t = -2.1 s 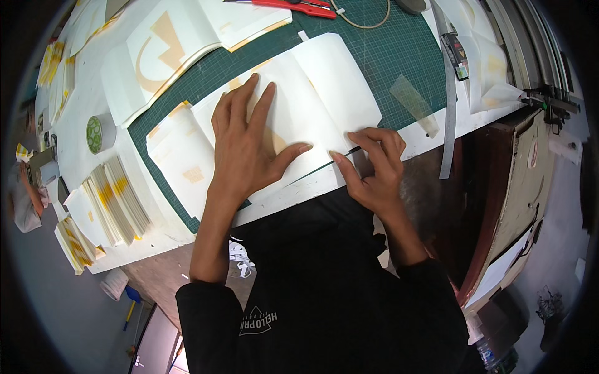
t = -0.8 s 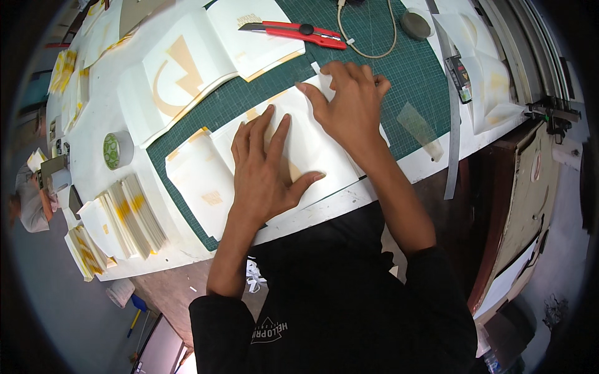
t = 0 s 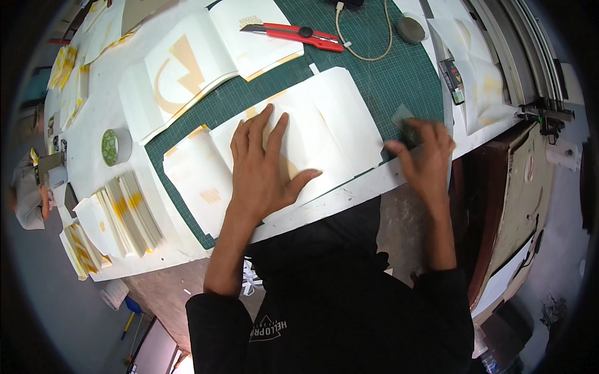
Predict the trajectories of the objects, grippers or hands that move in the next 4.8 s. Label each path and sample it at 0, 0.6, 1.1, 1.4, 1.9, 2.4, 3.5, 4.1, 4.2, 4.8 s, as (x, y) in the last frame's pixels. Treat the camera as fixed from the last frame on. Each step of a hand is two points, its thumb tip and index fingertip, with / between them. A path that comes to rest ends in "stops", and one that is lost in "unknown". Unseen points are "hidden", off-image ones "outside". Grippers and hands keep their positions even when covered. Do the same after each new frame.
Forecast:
white paper sheet with yellow logo: (294, 148) (296, 145) (296, 147) (297, 146) (297, 145) (286, 139) (267, 127) (169, 60) (177, 53) (195, 50)
small clear plastic ruler: (408, 126) (358, 152) (302, 73) (306, 109) (386, 177) (411, 146) stops
right hand: (385, 150)/(406, 125) (362, 158)/(363, 145) (311, 80)/(305, 68) (329, 109)/(311, 101) (388, 176)/(380, 170) (329, 190)/(331, 164) (369, 170)/(371, 161) (280, 29)/(283, 28) (261, 31)/(266, 35) (276, 43)/(286, 42)

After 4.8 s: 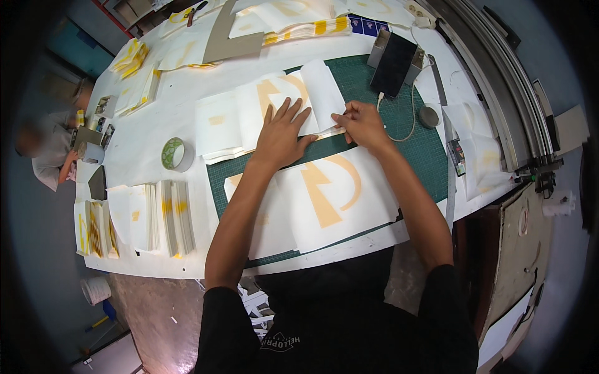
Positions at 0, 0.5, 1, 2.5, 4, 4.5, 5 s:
white paper sheet with yellow logo: (267, 103) (245, 76) (240, 85) (278, 112) stops
white paper sheet with yellow logo: (316, 201) (316, 201) (316, 201) (327, 205) (339, 191) (316, 269) (319, 293)
left hand: (314, 139)/(306, 109) (230, 80)/(233, 74) (148, 79)/(154, 80) (326, 173)/(318, 149) (250, 154)/(243, 163) (161, 240)/(166, 241) (155, 265)/(156, 270)
right hand: (333, 117)/(340, 118) (292, 152)/(308, 90) (317, 96)/(319, 87) (363, 167)/(362, 147) (415, 168)/(416, 151) (446, 189)/(452, 154) (449, 203)/(460, 163)

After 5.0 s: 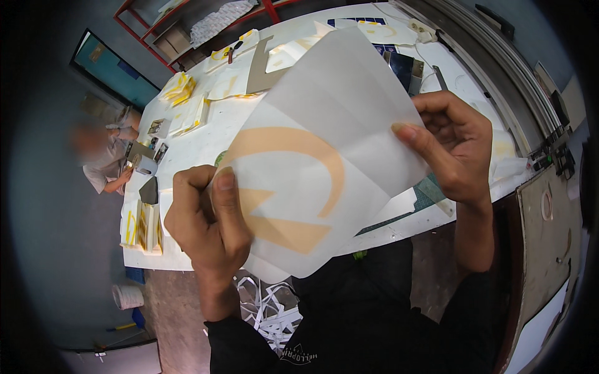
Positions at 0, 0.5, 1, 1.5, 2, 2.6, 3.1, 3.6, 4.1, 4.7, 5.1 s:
white paper sheet with yellow logo: (309, 171) (350, 178) (363, 198) (365, 195) (360, 198) (359, 197) (359, 200) (359, 200) stops
left hand: (221, 167)/(217, 182) (313, 150)/(312, 144) (346, 174)/(344, 169) (357, 200)/(352, 186) (349, 195)/(335, 169) (348, 195)/(351, 187) (348, 197)/(350, 189) (346, 197)/(348, 191) (351, 200)/(352, 186) stops
right hand: (399, 133)/(400, 109) (400, 157)/(403, 151) (404, 196)/(407, 192) (407, 199)/(413, 191) (379, 230)/(370, 213) (373, 205)/(373, 188) (366, 195)/(367, 181) (367, 197)/(376, 180) (368, 185)/(369, 167) (369, 183)/(371, 167) (366, 187)/(372, 165)

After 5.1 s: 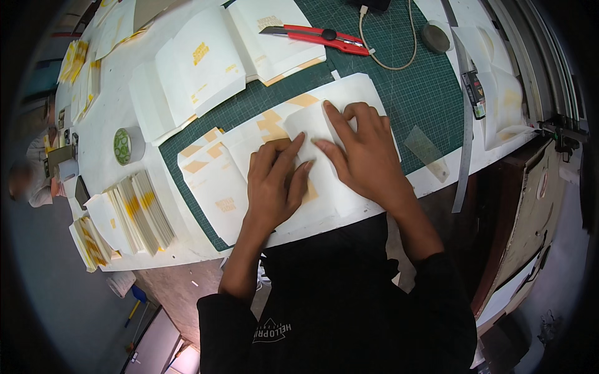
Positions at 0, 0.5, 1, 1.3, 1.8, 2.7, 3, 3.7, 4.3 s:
white paper sheet with yellow logo: (320, 168) (320, 164) (319, 165) (321, 165) (320, 165) (332, 161) (332, 161) (328, 161) (327, 162)
left hand: (304, 165)/(302, 136) (302, 163)/(281, 125) (301, 166)/(276, 124) (301, 165)/(278, 125) (300, 166)/(279, 127) (290, 165)/(281, 168) (291, 165)/(281, 169) (276, 167)/(263, 171) (276, 168)/(263, 173)
right hand: (322, 143)/(329, 106) (317, 210)/(335, 150) (320, 209)/(334, 155) (323, 208)/(337, 159) (325, 206)/(337, 159) (383, 159)/(396, 145) (382, 159)/(396, 145) (407, 167)/(407, 164) (408, 167)/(405, 162)

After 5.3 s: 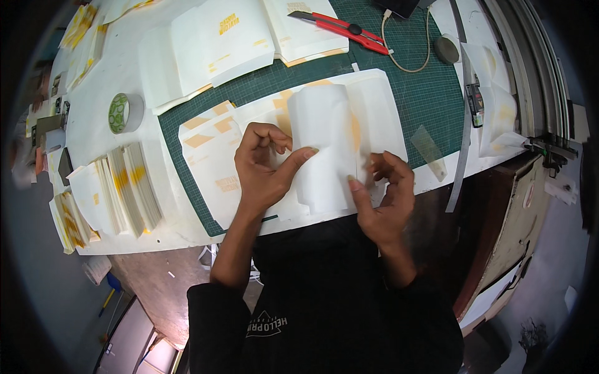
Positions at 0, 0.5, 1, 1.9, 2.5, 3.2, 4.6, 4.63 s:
left hand: (309, 152)/(286, 138) (295, 141)/(268, 124) (289, 143)/(265, 127) (290, 143)/(266, 127) (312, 143)/(299, 126) (329, 157)/(323, 138) stops
right hand: (350, 185)/(381, 154) (384, 180)/(415, 154) (403, 164)/(407, 162) (406, 168)/(411, 164) (364, 170)/(380, 150) (399, 162)/(400, 157) (404, 166)/(405, 162) (404, 166)/(405, 162)

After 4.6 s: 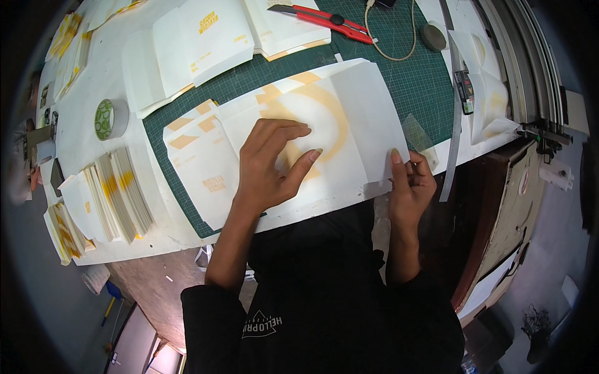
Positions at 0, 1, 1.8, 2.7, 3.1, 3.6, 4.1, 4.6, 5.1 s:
white paper sheet with yellow logo: (328, 143) (318, 142) (319, 146) (316, 140) (313, 139) (314, 137) (312, 137) (313, 138) (317, 138)
left hand: (313, 151)/(306, 134) (303, 140)/(301, 117) (307, 143)/(302, 117) (308, 143)/(306, 118) (308, 144)/(309, 118) (319, 154)/(308, 116) (326, 163)/(306, 117) (327, 164)/(307, 115) (330, 166)/(306, 112)
right hand: (394, 157)/(395, 152) (321, 179)/(327, 159) (337, 186)/(341, 168) (327, 173)/(327, 154) (333, 132)/(325, 110) (328, 130)/(319, 101) (329, 149)/(320, 103) (338, 156)/(321, 106) (351, 168)/(320, 107)

